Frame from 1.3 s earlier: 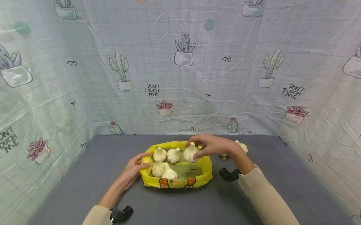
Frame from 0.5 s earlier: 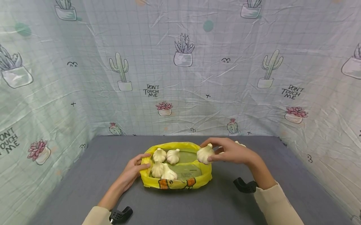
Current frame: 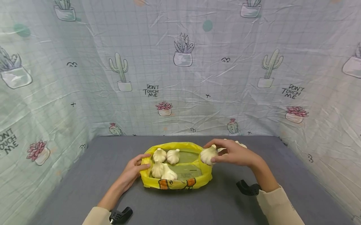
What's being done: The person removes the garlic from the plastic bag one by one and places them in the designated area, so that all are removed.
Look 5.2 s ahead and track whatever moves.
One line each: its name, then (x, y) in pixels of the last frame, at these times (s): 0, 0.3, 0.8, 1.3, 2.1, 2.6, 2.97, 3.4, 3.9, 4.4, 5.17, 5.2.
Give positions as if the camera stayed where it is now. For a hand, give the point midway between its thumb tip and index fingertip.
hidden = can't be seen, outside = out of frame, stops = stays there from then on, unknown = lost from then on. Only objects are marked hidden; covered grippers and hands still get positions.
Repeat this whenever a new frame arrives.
white garlic bulb: (209, 156) (208, 156) (211, 154) (212, 154) (223, 148) (233, 142) (238, 140) (242, 138) (250, 138) (255, 140) (259, 146) (259, 146)
right hand: (206, 155) (206, 155) (208, 154) (210, 153) (221, 147) (231, 141) (236, 138) (241, 136) (248, 135) (252, 137) (258, 143) (258, 143)

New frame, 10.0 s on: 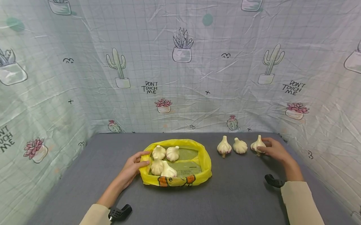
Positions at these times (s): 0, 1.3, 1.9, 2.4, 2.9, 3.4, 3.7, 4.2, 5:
right hand: (260, 144) (262, 137) (253, 129) (242, 126) (232, 128) (220, 131) (210, 133) (188, 136) (176, 148)

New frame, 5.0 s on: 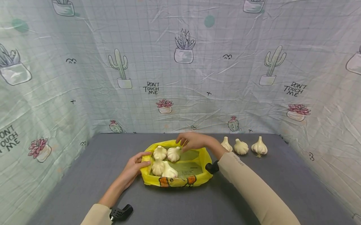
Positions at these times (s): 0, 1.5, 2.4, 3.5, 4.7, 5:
white garlic bulb: (174, 154) (172, 157) (172, 152) (178, 147) (198, 150) (204, 152)
right hand: (177, 148) (170, 158) (169, 151) (176, 147) (196, 150) (202, 152)

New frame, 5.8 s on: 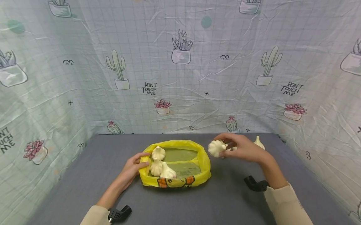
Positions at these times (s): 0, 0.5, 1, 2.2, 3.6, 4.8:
white garlic bulb: (217, 149) (225, 145) (236, 141) (265, 137) (274, 148) (274, 148)
right hand: (216, 149) (225, 145) (235, 140) (265, 134) (275, 145) (275, 146)

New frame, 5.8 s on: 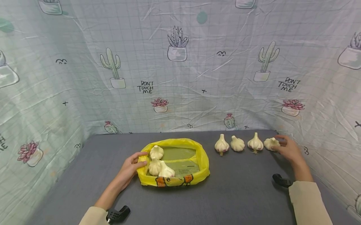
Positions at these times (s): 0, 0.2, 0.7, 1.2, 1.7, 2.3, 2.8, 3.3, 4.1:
right hand: (274, 141) (275, 141) (271, 133) (261, 125) (250, 124) (237, 126) (228, 128) (208, 135) (167, 156)

